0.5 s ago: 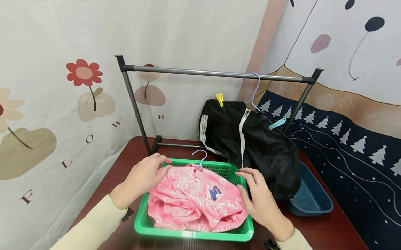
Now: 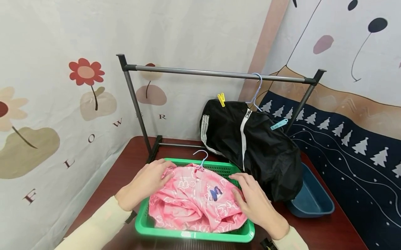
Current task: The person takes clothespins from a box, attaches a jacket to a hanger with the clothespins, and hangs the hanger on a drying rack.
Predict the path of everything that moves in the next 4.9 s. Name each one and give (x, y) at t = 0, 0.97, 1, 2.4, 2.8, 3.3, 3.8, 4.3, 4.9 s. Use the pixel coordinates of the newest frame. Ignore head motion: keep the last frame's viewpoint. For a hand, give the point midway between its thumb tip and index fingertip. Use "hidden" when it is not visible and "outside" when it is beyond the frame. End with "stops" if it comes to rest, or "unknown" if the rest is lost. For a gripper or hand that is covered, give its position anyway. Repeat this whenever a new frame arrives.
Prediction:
pink jacket on blue hanger: (197, 199) (198, 196) (198, 197) (197, 191) (197, 189) (198, 185) (199, 181) stops
left hand: (168, 173) (165, 170) (165, 170) (157, 162) (156, 162) (151, 155) (148, 147) (149, 150) (148, 151)
right hand: (225, 184) (226, 184) (226, 184) (233, 184) (235, 178) (240, 166) (242, 160) (271, 151) (282, 140)

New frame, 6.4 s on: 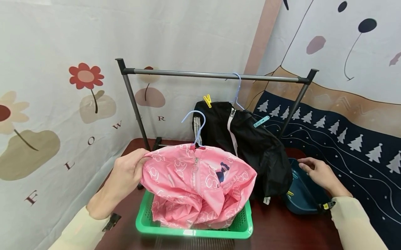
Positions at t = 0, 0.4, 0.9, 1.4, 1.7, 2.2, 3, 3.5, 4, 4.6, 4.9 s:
light blue clothespin: (294, 174) (294, 174) (294, 174) (294, 174) (294, 173) (294, 172) (296, 166) (303, 154) (304, 147) (291, 147) (283, 148)
right hand: (295, 162) (295, 169) (290, 175) (289, 178) (289, 178) (291, 179) (296, 170) (301, 158) (303, 153) (293, 150) (285, 150)

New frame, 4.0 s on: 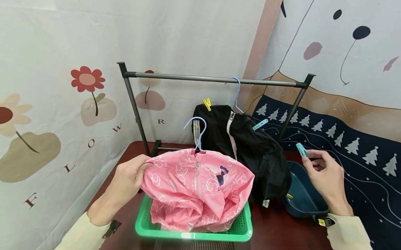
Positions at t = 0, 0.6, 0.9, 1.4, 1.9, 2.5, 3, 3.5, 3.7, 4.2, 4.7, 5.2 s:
light blue clothespin: (302, 150) (289, 150) (281, 151) (263, 153) (249, 155) (237, 155) (226, 154) (213, 152) (208, 152) (194, 149) (181, 148) (172, 149)
right hand: (301, 156) (291, 153) (283, 153) (266, 154) (250, 156) (236, 156) (225, 155) (210, 152) (204, 151) (189, 150) (176, 149) (167, 147)

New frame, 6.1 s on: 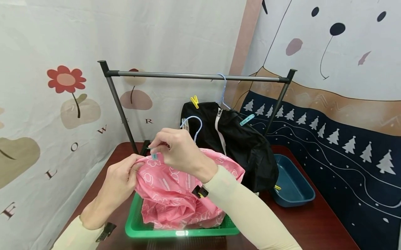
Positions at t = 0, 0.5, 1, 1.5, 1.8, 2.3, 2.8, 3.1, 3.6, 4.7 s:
light blue clothespin: (154, 155) (154, 158) (153, 156) (152, 155) (152, 155) (151, 156) (148, 157) stops
right hand: (146, 149) (145, 153) (144, 154) (145, 154) (146, 155) (158, 163) (180, 166) (197, 164) (219, 161) (264, 147)

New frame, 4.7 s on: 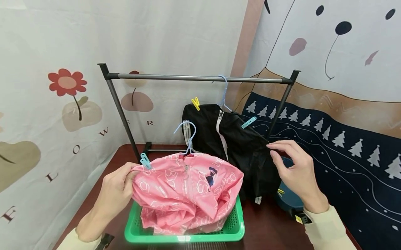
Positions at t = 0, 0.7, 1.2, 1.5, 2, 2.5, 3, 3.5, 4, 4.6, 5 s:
yellow clothespin: (281, 192) (281, 192) (281, 192) (281, 192) (281, 191) (281, 191) (282, 190) (283, 189) (285, 182) (286, 175) (288, 169)
right hand: (265, 150) (287, 154) (283, 171) (280, 180) (281, 192) (279, 194) (282, 194) (283, 191) (283, 183) (284, 177) (288, 168)

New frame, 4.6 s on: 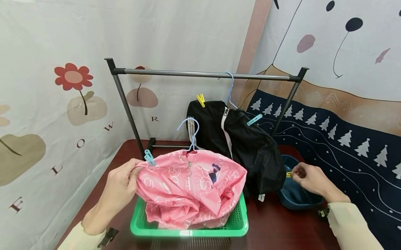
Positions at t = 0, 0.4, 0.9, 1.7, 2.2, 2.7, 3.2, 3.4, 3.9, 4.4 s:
yellow clothespin: (290, 174) (292, 168) (295, 161) (291, 156) (283, 155) (275, 155) (268, 156) (265, 156) (260, 155) (255, 155)
right hand: (288, 176) (292, 167) (293, 159) (289, 154) (282, 154) (273, 156) (265, 157) (263, 157) (257, 157) (254, 158)

